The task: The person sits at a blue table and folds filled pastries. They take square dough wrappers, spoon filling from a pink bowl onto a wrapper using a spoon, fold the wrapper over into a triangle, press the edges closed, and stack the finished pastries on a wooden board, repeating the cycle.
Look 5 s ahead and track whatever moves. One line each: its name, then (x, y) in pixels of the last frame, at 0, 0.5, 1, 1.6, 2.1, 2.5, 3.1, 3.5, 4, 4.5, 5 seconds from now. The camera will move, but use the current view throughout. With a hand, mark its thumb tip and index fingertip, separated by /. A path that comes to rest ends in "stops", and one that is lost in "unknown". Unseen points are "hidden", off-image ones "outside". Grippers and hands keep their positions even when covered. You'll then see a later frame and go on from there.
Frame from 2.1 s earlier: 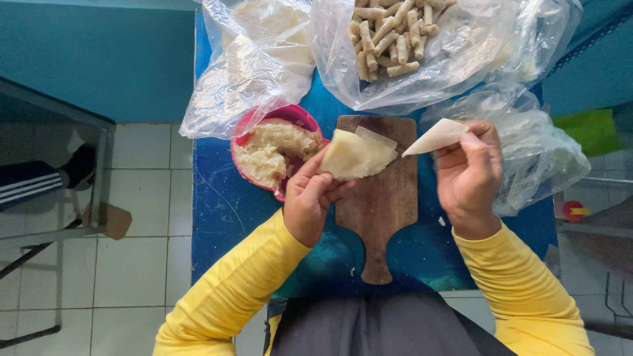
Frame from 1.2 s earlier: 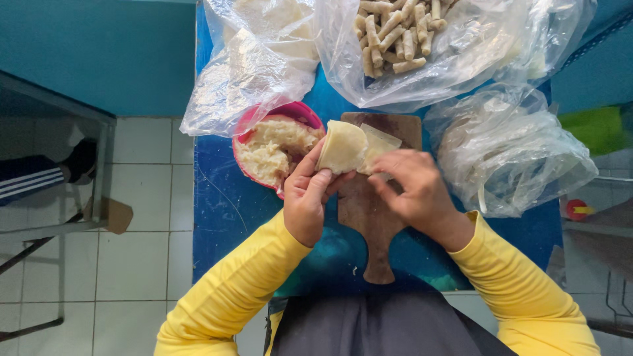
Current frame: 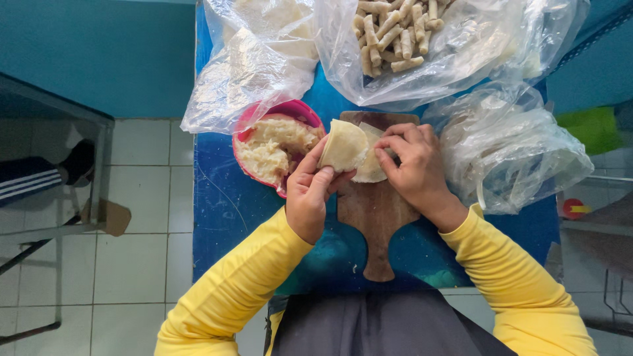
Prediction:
stack of thin dough wrappers: (344, 146) (353, 151) (360, 155) (364, 159) (367, 161) (367, 164) (357, 162) (338, 151) (344, 153) stops
thin pale dough wrapper: hidden hidden hidden hidden hidden hidden (416, 150) (374, 163) (374, 173) stops
left hand: (329, 168)/(332, 136) (342, 170)/(343, 139) (362, 182)/(357, 146) (362, 187)/(359, 151) (361, 194)/(364, 155) (364, 196)/(364, 160) (328, 171)/(346, 157) (313, 166)/(326, 145) (320, 166)/(334, 147) stops
right hand: (378, 152)/(379, 146) (365, 179)/(371, 164) (368, 173)/(367, 166) (370, 175)/(371, 166) (373, 178)/(375, 172) (374, 182)/(376, 174) (463, 139)/(436, 141) (383, 171)/(386, 161) (375, 185)/(374, 173) (394, 165)/(399, 159) (393, 165)/(399, 165)

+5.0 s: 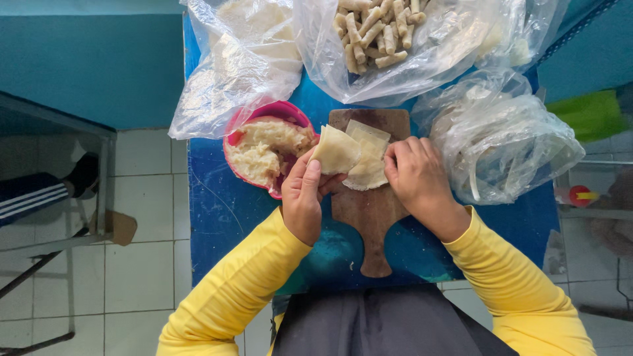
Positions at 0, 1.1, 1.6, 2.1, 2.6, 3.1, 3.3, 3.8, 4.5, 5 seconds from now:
stack of thin dough wrappers: (335, 151) (359, 162) (351, 168) (331, 152) (336, 154) (365, 175) (360, 179) (333, 161) (362, 172) (370, 191)
thin pale dough wrapper: hidden hidden (369, 168) (389, 167) (370, 176) hidden hidden hidden hidden hidden
thin pale dough wrapper: hidden hidden hidden hidden hidden hidden (372, 182) (403, 161) (374, 210) (374, 210)
left hand: (313, 163)/(326, 143) (355, 184)/(355, 155) (351, 181)/(354, 161) (321, 167)/(321, 145) (328, 169)/(327, 147) (355, 196)/(366, 166) (361, 193)/(366, 169) (324, 176)/(324, 151) (353, 186)/(357, 165) (363, 196)/(364, 192)
right hand: (386, 158)/(392, 157) (367, 176)/(370, 169) (378, 168)/(375, 163) (389, 176)/(388, 170) (365, 202)/(365, 189) (374, 188)/(377, 180) (380, 186)/(381, 181) (411, 172)/(414, 169) (370, 204)/(381, 194) (375, 206)/(375, 196)

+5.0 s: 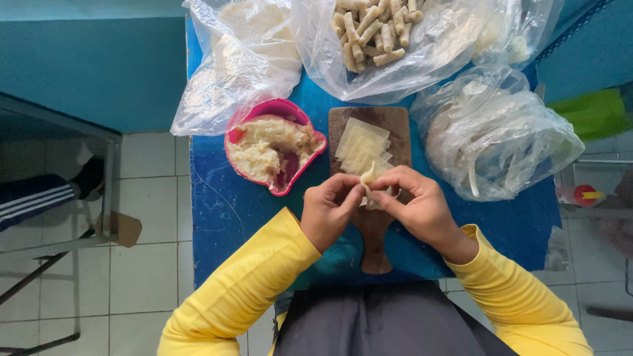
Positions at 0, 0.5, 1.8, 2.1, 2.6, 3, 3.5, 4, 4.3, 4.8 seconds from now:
stack of thin dough wrappers: (369, 182) (373, 186) (375, 210) (394, 221) (394, 213) (396, 214) (394, 212) (391, 215) stops
left hand: (363, 188)/(363, 183) (363, 192)/(364, 189) (364, 219)/(360, 212) (387, 231)/(379, 225) (389, 227)/(379, 212) (386, 230)/(377, 219) (378, 227)/(371, 212) (376, 227)/(369, 206) (371, 225)/(366, 207) (320, 228)/(313, 220)
right hand: (375, 196)/(374, 187) (384, 189)/(382, 185) (384, 223)/(380, 208) (407, 218)/(404, 212) (412, 213)/(413, 207) (419, 207)/(421, 200) (417, 204)/(425, 202) (418, 207)/(425, 207) (416, 214)/(423, 208) (331, 194)/(302, 177)

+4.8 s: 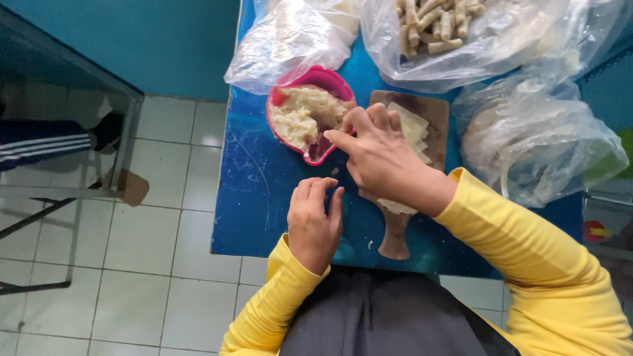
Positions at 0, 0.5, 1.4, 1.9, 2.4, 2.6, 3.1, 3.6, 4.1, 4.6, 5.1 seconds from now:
left hand: (340, 190)/(334, 181) (309, 181)/(299, 163) (302, 193)/(285, 185) (301, 198)/(288, 184) (308, 213)/(301, 204) (362, 217)/(363, 198) (403, 213)/(391, 176) (402, 216)/(389, 178) (404, 192)/(392, 155) (394, 181)/(385, 141) (375, 175)/(368, 135)
right hand: (355, 160)/(330, 138) (330, 161)/(314, 160) (323, 174)/(307, 155) (310, 176)/(301, 171) (384, 175)/(362, 166) (439, 191)/(405, 183) (443, 211)/(431, 183) (445, 193)/(416, 173) (440, 180)/(412, 166) (428, 155)/(396, 136) (416, 134)/(380, 114)

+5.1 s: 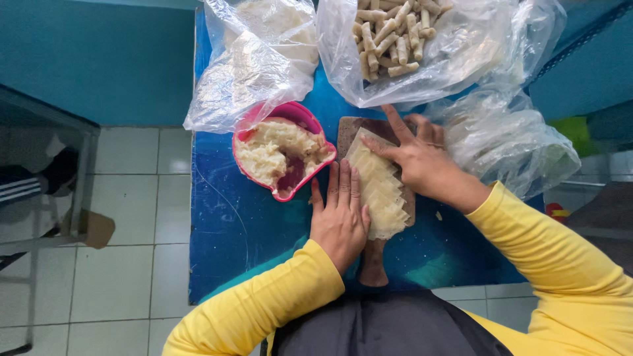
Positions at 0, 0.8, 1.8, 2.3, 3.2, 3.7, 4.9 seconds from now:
left hand: (365, 206)/(353, 168) (368, 206)/(353, 169) (361, 196)/(350, 162) (365, 212)/(352, 174) (361, 210)/(348, 172) (359, 213)/(346, 175) (359, 217)/(345, 180)
right hand: (399, 161)/(362, 145) (354, 182)/(333, 163) (289, 205)/(283, 197) (401, 170)/(368, 152) (388, 149)/(361, 131) (387, 162)/(358, 143) (404, 172)/(397, 166)

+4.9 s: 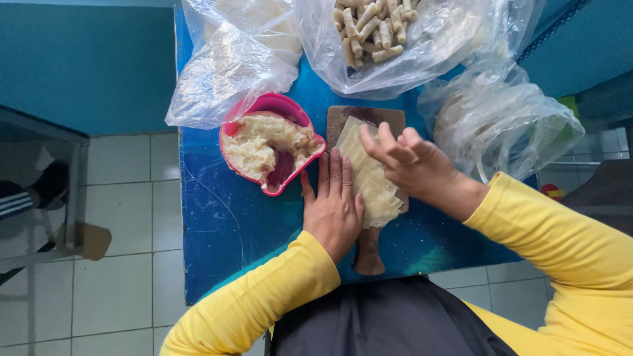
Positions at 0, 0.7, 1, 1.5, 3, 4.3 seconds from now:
right hand: (402, 146)/(395, 140) (410, 141)/(395, 135) (390, 142)/(353, 129) (376, 132)/(348, 119) (394, 158)/(356, 146) (395, 157)/(363, 142)

